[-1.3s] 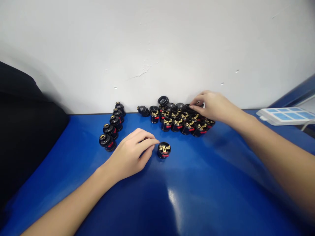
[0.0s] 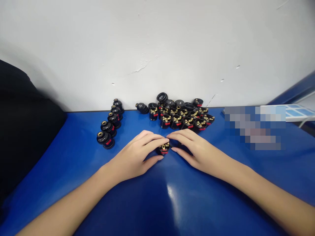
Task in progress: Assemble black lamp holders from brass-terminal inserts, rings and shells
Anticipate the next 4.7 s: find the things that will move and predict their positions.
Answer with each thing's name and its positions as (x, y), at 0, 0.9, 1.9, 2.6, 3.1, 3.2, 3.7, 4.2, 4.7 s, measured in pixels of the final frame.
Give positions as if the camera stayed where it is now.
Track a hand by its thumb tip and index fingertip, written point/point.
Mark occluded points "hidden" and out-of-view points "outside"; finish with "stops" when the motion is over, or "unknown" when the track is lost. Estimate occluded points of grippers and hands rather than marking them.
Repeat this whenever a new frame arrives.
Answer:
black lamp holder body with brass terminals and red switch: (163, 148) (162, 141) (162, 145) (160, 145) (162, 146) (162, 146) (163, 144) stops
left hand: (162, 156)/(171, 142) (163, 146)/(160, 137) (165, 141)/(161, 148) (163, 153)/(161, 142) (163, 140)/(162, 143) (163, 141)/(162, 142) (163, 139)/(163, 134) (162, 154)/(165, 138) (160, 149)/(164, 133)
right hand: (174, 147)/(166, 139) (177, 149)/(173, 137) (175, 150)/(174, 148) (171, 152)/(167, 138) (170, 155)/(166, 142) (171, 154)/(167, 141) (172, 154)/(169, 140) (170, 153)/(168, 139) (171, 149)/(170, 139)

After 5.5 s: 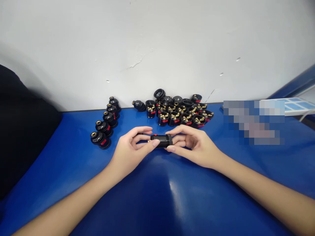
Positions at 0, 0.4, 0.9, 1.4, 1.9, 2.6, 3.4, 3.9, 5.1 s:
left hand: (158, 140)/(152, 130) (159, 153)/(159, 132) (158, 151)/(165, 139) (158, 146)/(160, 136) (158, 151)/(161, 136) (160, 151)/(156, 126) (161, 152)/(157, 129) (157, 144)/(154, 129) (158, 147)/(153, 122)

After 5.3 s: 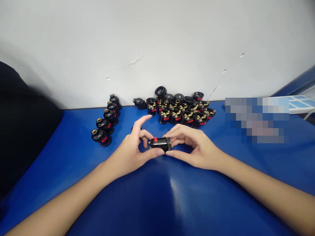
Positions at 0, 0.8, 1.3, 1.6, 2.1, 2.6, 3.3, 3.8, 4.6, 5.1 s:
black lamp holder body with brass terminals and red switch: (158, 144) (160, 144) (159, 144) (159, 144) (159, 141) (161, 136) (161, 139) stops
black threaded ring: (168, 144) (169, 144) (169, 144) (169, 143) (169, 139) (171, 136) (170, 140) stops
black domed cap with brass nipple: (135, 130) (135, 130) hidden hidden hidden (139, 133) (151, 139) stops
left hand: (163, 150)/(151, 117) (161, 144)/(149, 115) (162, 148)/(151, 119) (162, 151)/(154, 130) (162, 150)/(157, 128) (143, 133)/(146, 129) (159, 132)/(155, 138) (162, 153)/(155, 126) (155, 141)/(152, 119) (158, 144)/(158, 136)
right hand: (168, 154)/(165, 140) (168, 154)/(166, 141) (168, 154)/(165, 140) (167, 154)/(166, 140) (167, 149)/(165, 134) (168, 145)/(167, 131) (168, 148)/(166, 136) (168, 149)/(165, 134) stops

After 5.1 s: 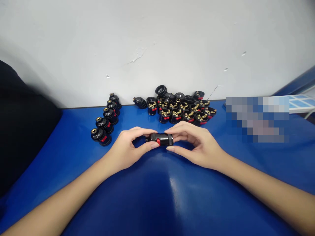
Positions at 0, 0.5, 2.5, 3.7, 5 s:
black lamp holder body with brass terminals and red switch: (162, 140) (163, 140) (125, 103) stops
black threaded ring: (171, 140) (172, 140) (126, 107) stops
black domed cap with brass nipple: (152, 138) (151, 140) hidden (122, 98) (122, 98)
black domed cap with brass nipple: (138, 102) (138, 102) (138, 102) (138, 102) (149, 129)
left hand: (158, 144)/(159, 135) (159, 148)/(160, 134) (122, 99)/(126, 100) (139, 130)/(155, 123) (147, 126)/(153, 125)
right hand: (169, 150)/(166, 135) (168, 149)/(167, 134) (169, 147)/(163, 146) (172, 141)/(165, 139) (173, 137)/(167, 136)

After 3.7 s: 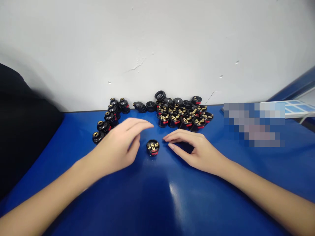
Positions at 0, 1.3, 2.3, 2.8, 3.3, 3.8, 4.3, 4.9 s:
black domed cap with brass nipple: (138, 106) (148, 133) (171, 138) (169, 131) stops
black threaded ring: hidden hidden hidden hidden hidden hidden (162, 101) (177, 151)
left hand: (138, 134)/(154, 127) (146, 130)/(152, 129) (159, 159)/(163, 143) (160, 158)/(163, 141) (154, 159)/(156, 141) (156, 161)/(156, 144) (156, 160)/(156, 144) (159, 162)/(168, 140)
right hand: (171, 145)/(164, 143) (172, 141)/(166, 140) (173, 142)/(168, 136) (177, 137)/(171, 131) (161, 110)/(158, 112) (150, 99)/(152, 103) (157, 103)/(158, 109) (180, 157)/(172, 152)

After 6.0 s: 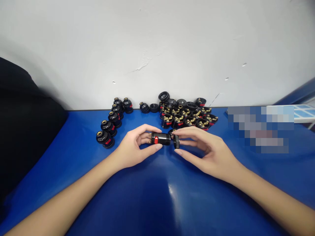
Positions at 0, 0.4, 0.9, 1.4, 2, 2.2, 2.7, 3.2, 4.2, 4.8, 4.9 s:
black lamp holder body with brass terminals and red switch: (160, 139) (164, 143) (164, 146) (163, 145) (163, 146) (163, 145) stops
black threaded ring: (176, 142) (175, 145) (174, 149) (173, 145) (174, 145) (174, 146) (175, 144) stops
left hand: (162, 147)/(161, 134) (167, 148)/(164, 141) (171, 143)/(163, 147) (166, 152)/(165, 141) (168, 157)/(169, 143) (168, 155)/(164, 139) (164, 137)/(164, 136) (162, 144)/(164, 140) (163, 154)/(162, 126) (166, 156)/(162, 136) (166, 158)/(163, 133)
right hand: (177, 151)/(173, 137) (176, 154)/(173, 141) (178, 152)/(172, 148) (173, 155)/(171, 141) (173, 158)/(171, 140) (172, 156)/(171, 141) (174, 155)/(172, 139) stops

